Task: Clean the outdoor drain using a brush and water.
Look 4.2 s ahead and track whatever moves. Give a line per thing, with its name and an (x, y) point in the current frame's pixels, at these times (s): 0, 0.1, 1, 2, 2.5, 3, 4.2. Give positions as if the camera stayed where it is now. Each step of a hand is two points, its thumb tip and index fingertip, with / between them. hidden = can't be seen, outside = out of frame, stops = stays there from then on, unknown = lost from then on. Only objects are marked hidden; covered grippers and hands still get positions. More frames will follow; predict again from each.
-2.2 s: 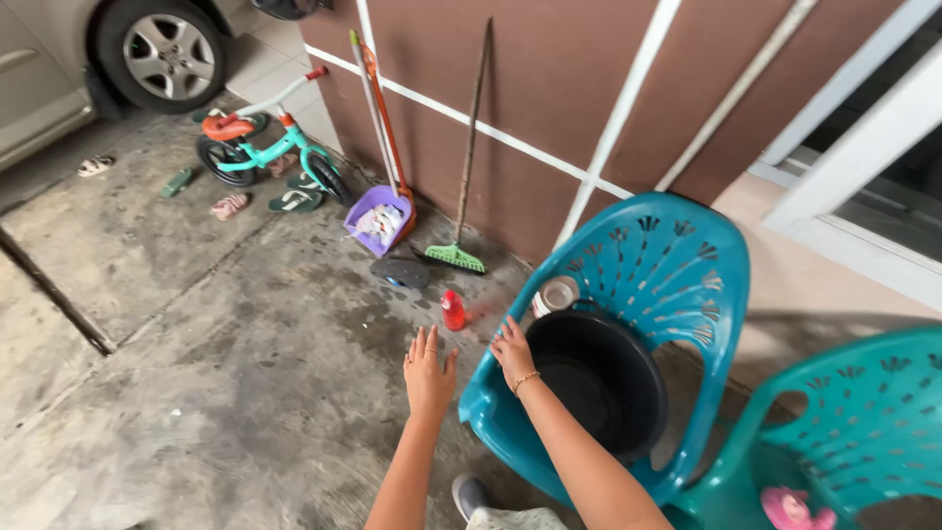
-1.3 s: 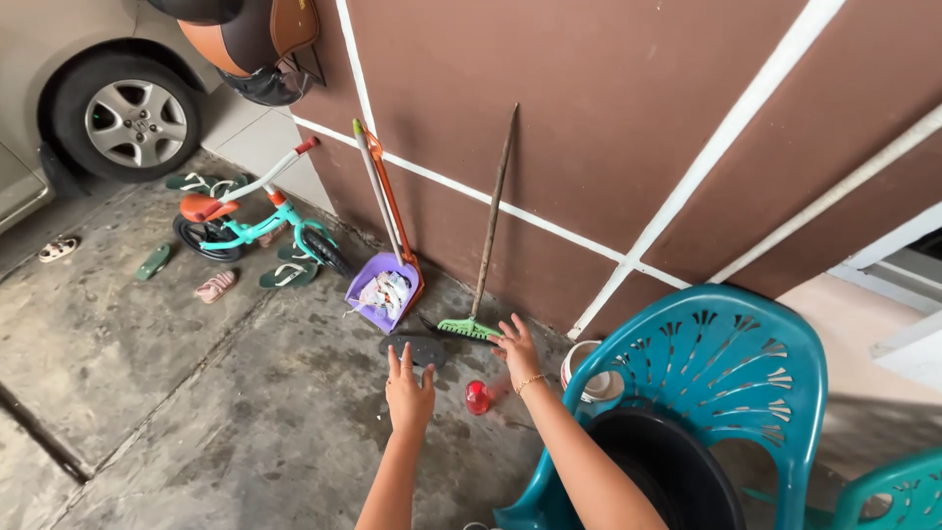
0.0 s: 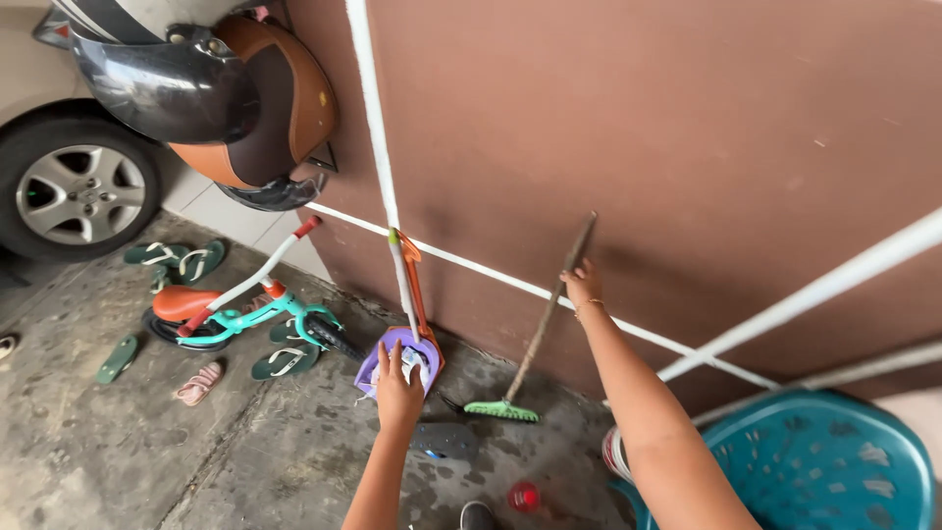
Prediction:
green broom with wooden handle: (546, 321) (549, 318) (481, 320) (356, 410) (275, 485) (297, 488) (262, 413)
purple long-handled dustpan: (403, 355) (403, 355) (403, 324) outside outside outside outside
left hand: (417, 365)/(397, 340) (416, 341)/(397, 315) (429, 261)/(419, 253) (285, 515)/(284, 494) outside outside outside
right hand: (560, 271)/(581, 254) (561, 266)/(585, 251) (467, 280)/(470, 272) (303, 385)/(308, 370) (271, 475)/(270, 471) (308, 475)/(306, 472) (301, 414)/(300, 409)

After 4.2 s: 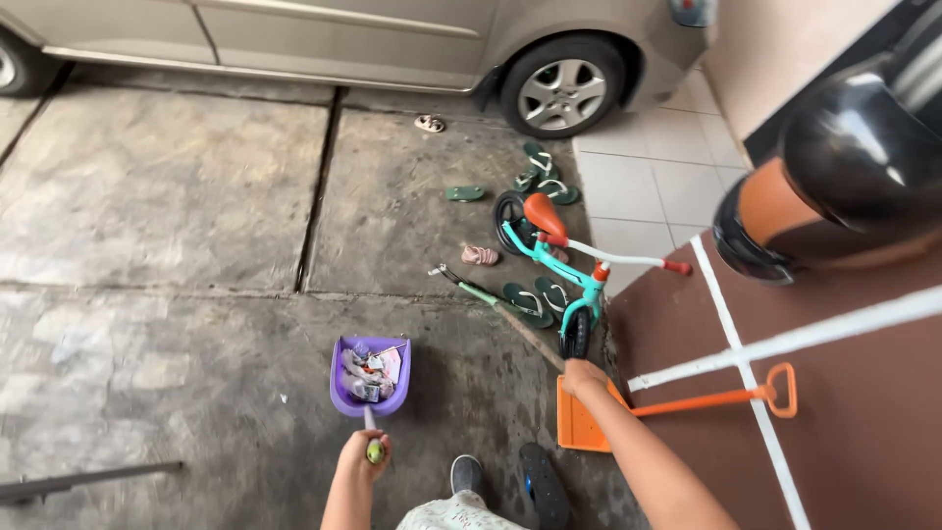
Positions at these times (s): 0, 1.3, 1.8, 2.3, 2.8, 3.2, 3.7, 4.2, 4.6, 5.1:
green broom with wooden handle: (527, 334) (426, 345) (425, 309) (431, 373) (393, 308) (337, 353) (395, 389) (375, 379) (389, 429) (450, 402)
purple long-handled dustpan: (369, 377) (344, 395) (344, 390) (336, 400) (323, 432) (306, 462) (295, 480) (292, 496) (301, 499) (317, 483)
left hand: (381, 428)/(380, 432) (364, 429)/(362, 432) (350, 421)/(351, 422) (329, 412)/(329, 411) (325, 471)/(329, 472) (293, 498)/(296, 498) (294, 513)/(295, 512) outside/(275, 527) (311, 527)/(315, 524) (342, 529)/(340, 529)
right hand: (570, 381)/(568, 375) (474, 360)/(475, 359) (464, 329)/(464, 327) (480, 381)/(473, 375) (425, 316)/(425, 312) (374, 361)/(376, 363) (441, 371)/(432, 372) (434, 373)/(419, 363) (434, 417)/(433, 410) (502, 406)/(507, 401)

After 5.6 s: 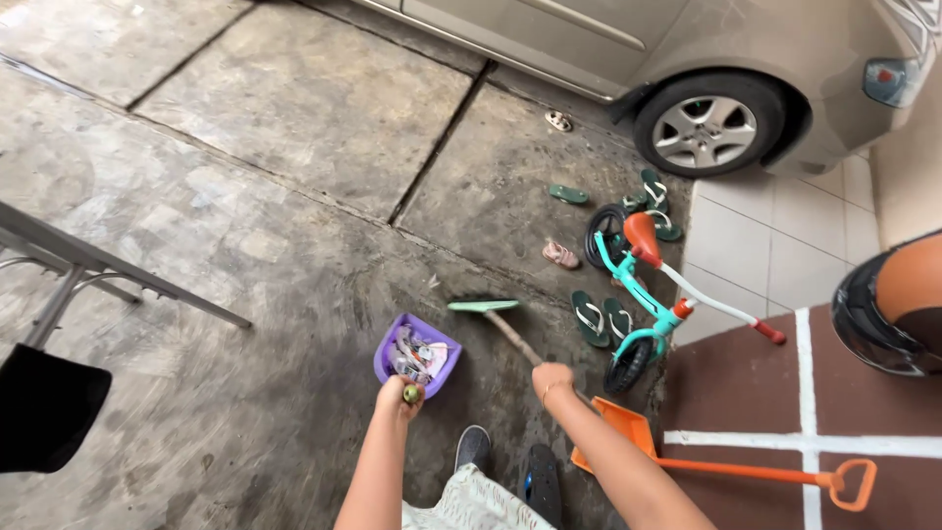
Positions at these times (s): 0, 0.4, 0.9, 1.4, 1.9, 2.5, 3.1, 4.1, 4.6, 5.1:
green broom with wooden handle: (521, 344) (531, 391) (497, 372) (512, 415) (416, 357) (306, 390) (357, 421) (405, 384) (439, 307) (455, 220)
purple long-handled dustpan: (417, 358) (407, 358) (406, 367) (388, 378) (333, 394) (259, 473) (256, 481) (257, 403) (306, 325) (314, 228)
left hand: (412, 378)/(413, 379) (409, 369)/(412, 366) (402, 392)/(402, 391) (389, 411)/(385, 411) (330, 445)/(339, 446) (274, 504)/(275, 504) (256, 509)/(257, 509) (274, 469)/(283, 464) (310, 368)/(318, 369) (327, 288)/(333, 289)
right hand: (546, 380)/(545, 382) (590, 427)/(579, 419) (528, 398)/(527, 398) (570, 457)/(559, 438) (463, 369)/(462, 366) (339, 397)/(340, 388) (390, 414)/(394, 414) (454, 389)/(448, 383) (488, 312)/(479, 307) (498, 226)/(484, 220)

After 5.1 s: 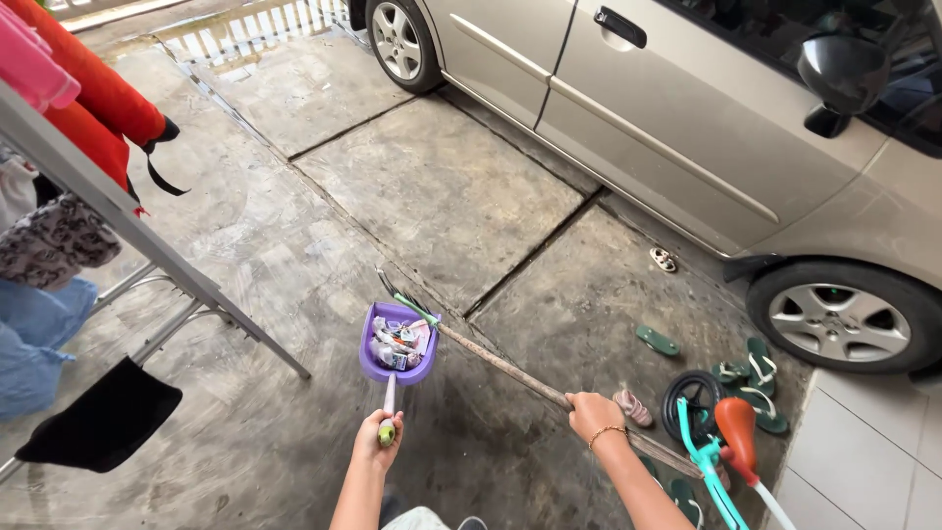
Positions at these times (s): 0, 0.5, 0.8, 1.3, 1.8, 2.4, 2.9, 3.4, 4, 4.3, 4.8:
green broom with wooden handle: (536, 386) (476, 289) (446, 246) (423, 175) (409, 106) (368, 43) (349, 6) outside (318, 20) (330, 10) outside
purple long-handled dustpan: (397, 346) (367, 269) (340, 231) (329, 174) (322, 113) (289, 67) (277, 49) (280, 41) (275, 41) (274, 41) (271, 18)
left hand: (389, 411)/(394, 412) (361, 319)/(366, 321) (338, 281)/(341, 284) (323, 209)/(328, 214) (319, 148)/(325, 154) (285, 92)/(289, 98) (278, 64)/(280, 69) (276, 49)/(275, 53) (268, 41)/(269, 43) (266, 42)/(266, 45) (268, 23)/(270, 27)
right hand: (580, 410)/(566, 396) (519, 308)/(511, 300) (484, 264)/(478, 256) (457, 186)/(452, 186) (438, 112)/(434, 110) (394, 47)/(391, 48) (367, 8)/(367, 12) outside/(344, 2) (337, 24)/(338, 29) (350, 1)/(354, 6) outside

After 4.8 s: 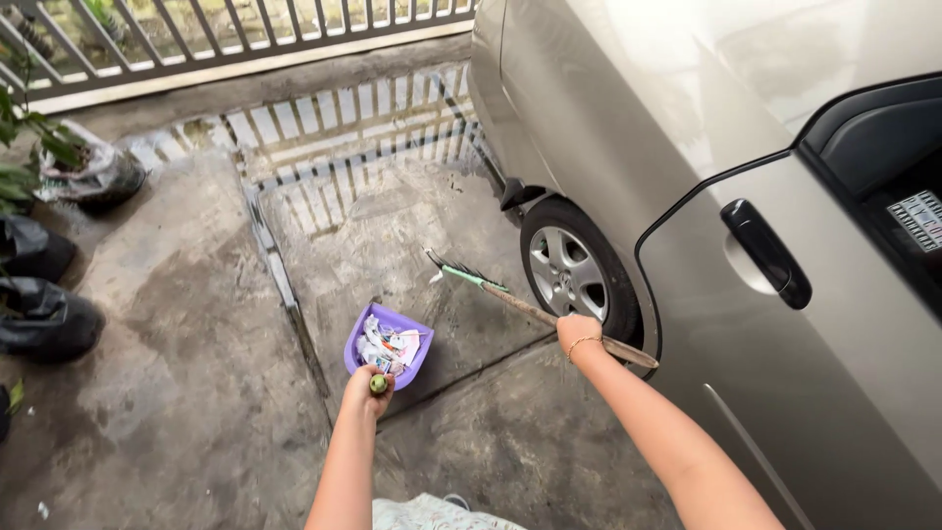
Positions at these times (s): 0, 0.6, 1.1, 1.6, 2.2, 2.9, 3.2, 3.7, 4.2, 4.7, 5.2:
green broom with wooden handle: (527, 308) (508, 259) (484, 275) (508, 240) (508, 272) (458, 249) (490, 259) (464, 250) (450, 336) (511, 366) (444, 374)
purple long-handled dustpan: (389, 349) (413, 279) (409, 269) (404, 264) (402, 266) (393, 285) (389, 293) (378, 339) (387, 406) (395, 451) (342, 469)
left hand: (380, 370)/(381, 369) (404, 290)/(404, 292) (404, 261)/(406, 262) (398, 261)/(400, 260) (390, 262)/(394, 262) (379, 286)/(381, 284) (369, 298)/(370, 298) (361, 399)/(372, 399) (383, 439)/(380, 438) (374, 469)/(374, 467) outside/(367, 525)
right hand: (568, 327)/(568, 329) (539, 275)/(539, 279) (507, 302)/(509, 303) (530, 254)/(531, 258) (544, 281)/(545, 285) (484, 270)/(482, 271) (530, 254)/(530, 257) (504, 239)/(503, 241) (483, 343)/(482, 344) (558, 351)/(558, 349) (495, 350)/(491, 352)

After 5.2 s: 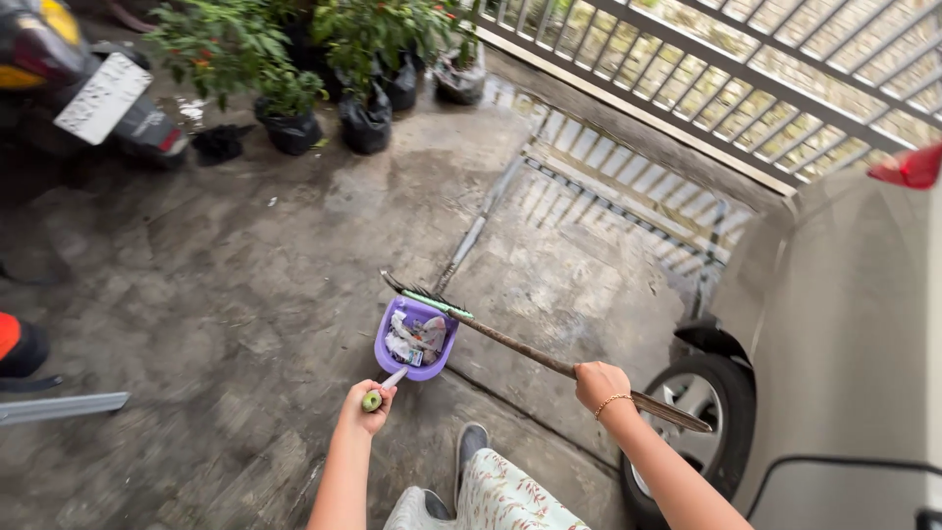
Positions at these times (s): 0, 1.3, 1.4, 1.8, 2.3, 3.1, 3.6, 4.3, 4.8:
green broom with wooden handle: (536, 355) (342, 143) (324, 129) (288, 113) (297, 143) (209, 35) (162, 3) (224, 85) (271, 77)
purple long-handled dustpan: (415, 340) (240, 200) (229, 190) (213, 177) (209, 185) (183, 137) (175, 129) (176, 130) (188, 140)
crumpled black rag: (219, 143) (219, 143) (219, 143) (219, 143) (219, 143) (219, 143) (219, 143) (232, 196) (245, 209)
left hand: (378, 383)/(390, 387) (233, 231)/(238, 234) (220, 219)/(222, 221) (198, 183)/(199, 184) (184, 178)/(187, 180) (166, 146)/(169, 148) (165, 137)/(167, 140) (175, 138)/(176, 138) (197, 181)/(203, 186)
right hand: (584, 380)/(580, 380) (382, 146)/(382, 148) (355, 128)/(355, 132) (312, 113)/(314, 119) (327, 139)/(331, 141) (237, 33)/(239, 36) outside (259, 85)/(258, 89) (303, 59)/(307, 66)

